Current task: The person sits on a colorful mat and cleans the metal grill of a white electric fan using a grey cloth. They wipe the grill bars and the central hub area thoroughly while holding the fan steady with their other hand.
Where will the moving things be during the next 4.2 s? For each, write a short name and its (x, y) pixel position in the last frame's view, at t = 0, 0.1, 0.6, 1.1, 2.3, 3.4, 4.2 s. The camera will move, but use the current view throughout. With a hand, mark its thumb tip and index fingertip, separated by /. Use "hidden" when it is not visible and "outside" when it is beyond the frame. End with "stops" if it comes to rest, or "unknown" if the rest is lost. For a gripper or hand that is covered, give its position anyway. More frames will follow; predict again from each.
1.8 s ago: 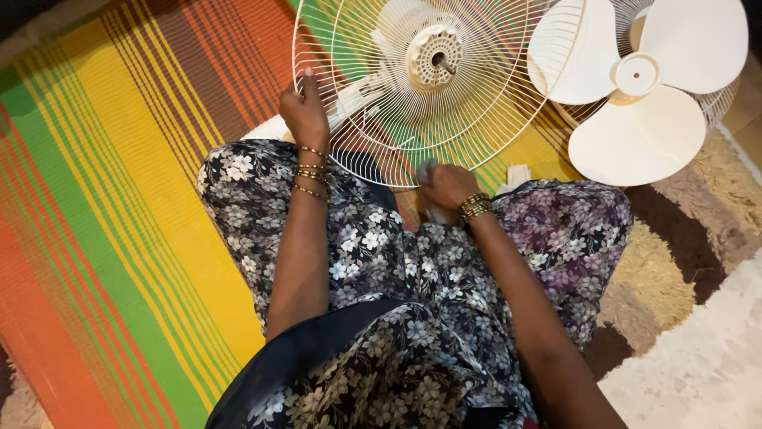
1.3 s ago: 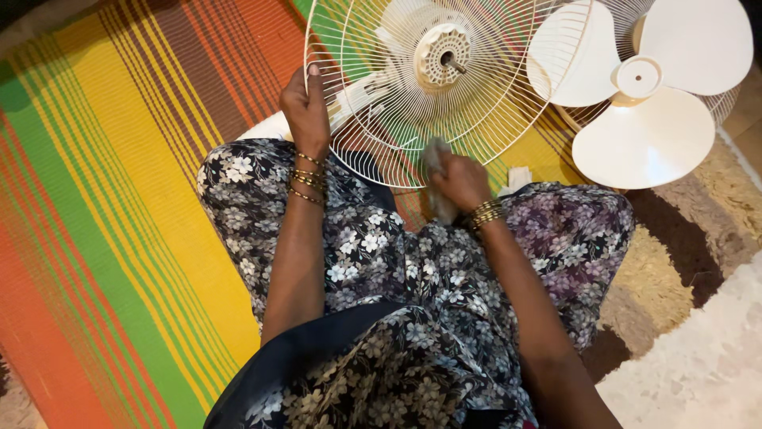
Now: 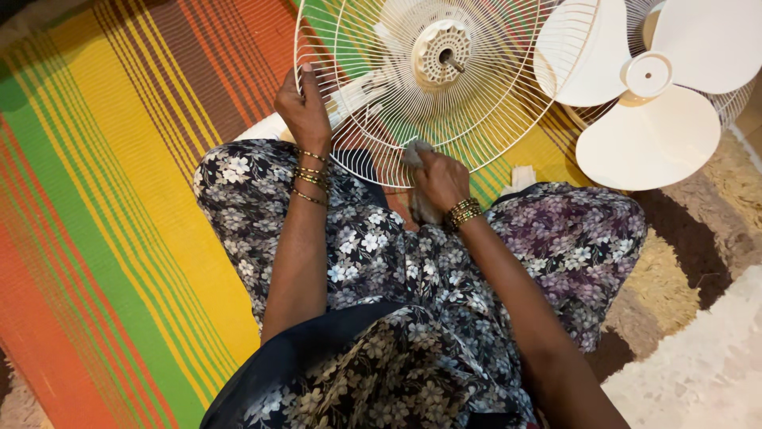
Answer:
right hand: (422, 165)/(418, 152) (414, 172)/(418, 166) (421, 164)/(418, 162) (419, 172)/(417, 158) (411, 179)/(410, 172) (415, 177)/(409, 156) (408, 187)/(405, 172)

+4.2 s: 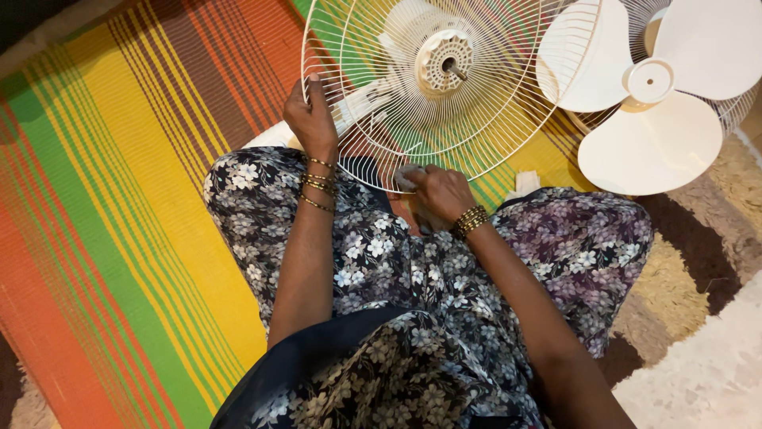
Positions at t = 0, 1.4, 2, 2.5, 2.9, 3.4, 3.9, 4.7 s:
grey cloth: (408, 184) (437, 128) (433, 125) (423, 142) (432, 139) (448, 131) (434, 144) (457, 132)
white electric fan with wire grill: (445, 62) (448, 57) (448, 53) (447, 51) stops
left hand: (313, 72)/(325, 87) (307, 56)/(331, 24) (311, 45)/(337, 19) (311, 45)/(335, 20) (312, 44)/(335, 18) (317, 45)/(338, 21) (312, 44)/(337, 20) (314, 41)/(337, 15)
right hand: (410, 192)/(407, 176) (439, 131)/(445, 100) (433, 143)/(441, 108) (429, 148)/(427, 120) (436, 148)/(437, 139) (449, 149)/(454, 124) (435, 162)/(439, 145) (455, 148)/(459, 143)

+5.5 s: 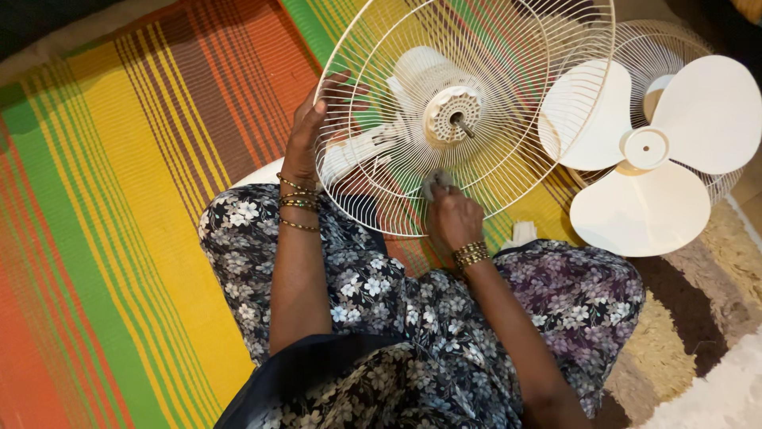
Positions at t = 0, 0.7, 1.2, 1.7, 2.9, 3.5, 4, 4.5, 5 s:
grey cloth: (435, 187) (439, 184) (437, 200) (435, 220) (445, 207) (447, 195) (443, 190) stops
right hand: (438, 199)/(435, 192) (443, 198)/(436, 179) (443, 202)/(443, 179) (438, 203)/(435, 205) (449, 204)/(452, 194) (450, 202)/(449, 182) (449, 197)/(455, 190) (438, 201)/(441, 192) (440, 202)/(450, 177)

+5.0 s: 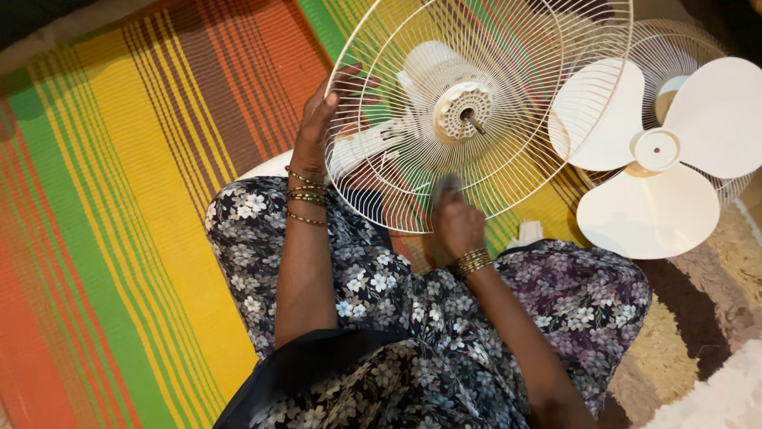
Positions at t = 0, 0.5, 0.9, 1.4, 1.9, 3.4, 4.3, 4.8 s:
grey cloth: (444, 191) (472, 185) (453, 186) (424, 195) (458, 190) (419, 192) (407, 227) (409, 204)
right hand: (444, 199)/(455, 174) (472, 194)/(481, 176) (457, 197)/(464, 198) (433, 204)/(434, 195) (462, 198)/(468, 201) (420, 191)/(428, 181) (409, 242)/(418, 247) (412, 215)/(411, 198)

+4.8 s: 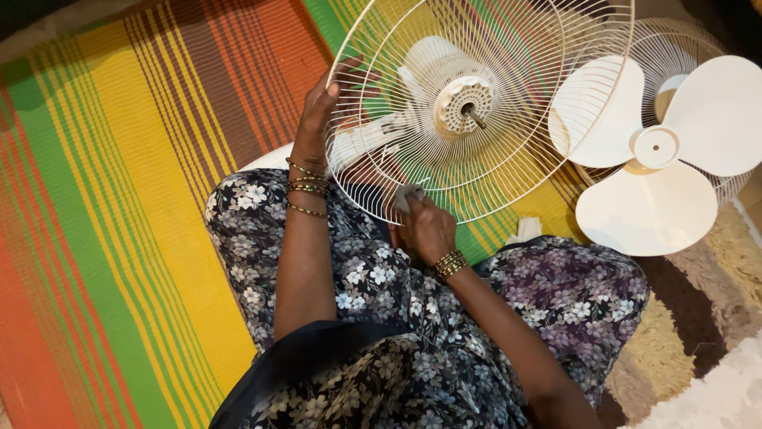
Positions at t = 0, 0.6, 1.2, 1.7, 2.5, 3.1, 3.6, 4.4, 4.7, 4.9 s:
grey cloth: (407, 200) (433, 165) (412, 195) (440, 247) (500, 289) (477, 229) (466, 200) (478, 213) (449, 207) (453, 174)
left hand: (338, 86)/(359, 60) (340, 88)/(361, 63) (337, 89)/(348, 78) (327, 118)/(321, 125) outside/(544, 398) (475, 212)/(465, 183) (452, 172)/(445, 172) (443, 173)/(443, 176) (340, 95)/(338, 76) (324, 82)/(312, 71)
right hand: (410, 211)/(409, 194) (429, 175)/(439, 160) (410, 209)/(413, 214) (439, 232)/(436, 233) (529, 285)/(516, 243) (497, 216)/(501, 194) (480, 193)/(476, 185) (520, 195)/(496, 177) (454, 194)/(466, 179) (449, 176)/(457, 164)

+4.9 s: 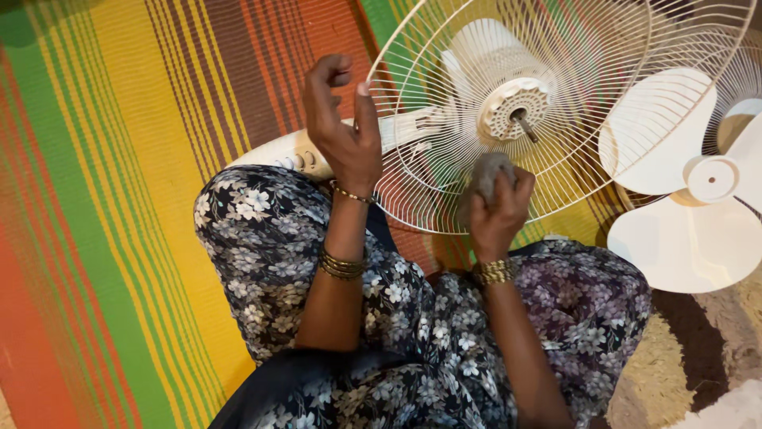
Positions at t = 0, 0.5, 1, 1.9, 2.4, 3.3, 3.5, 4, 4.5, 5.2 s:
grey cloth: (486, 179) (426, 181) (415, 189) (411, 205) (429, 192) (444, 175) (459, 154) (416, 179) (394, 200) (436, 158)
left hand: (365, 83)/(351, 63) (387, 79)/(385, 73) (390, 82)/(385, 76) (388, 82)/(385, 75) (390, 84)/(385, 73) (391, 85)/(390, 78) stops
right hand: (482, 180)/(493, 169) (423, 190)/(424, 180) (416, 192)/(417, 189) (420, 207)/(413, 203) (434, 191)/(430, 186) (445, 181)/(449, 177) (459, 162)/(462, 155) (421, 188)/(419, 179) (398, 214)/(392, 202) (439, 166)/(440, 158)

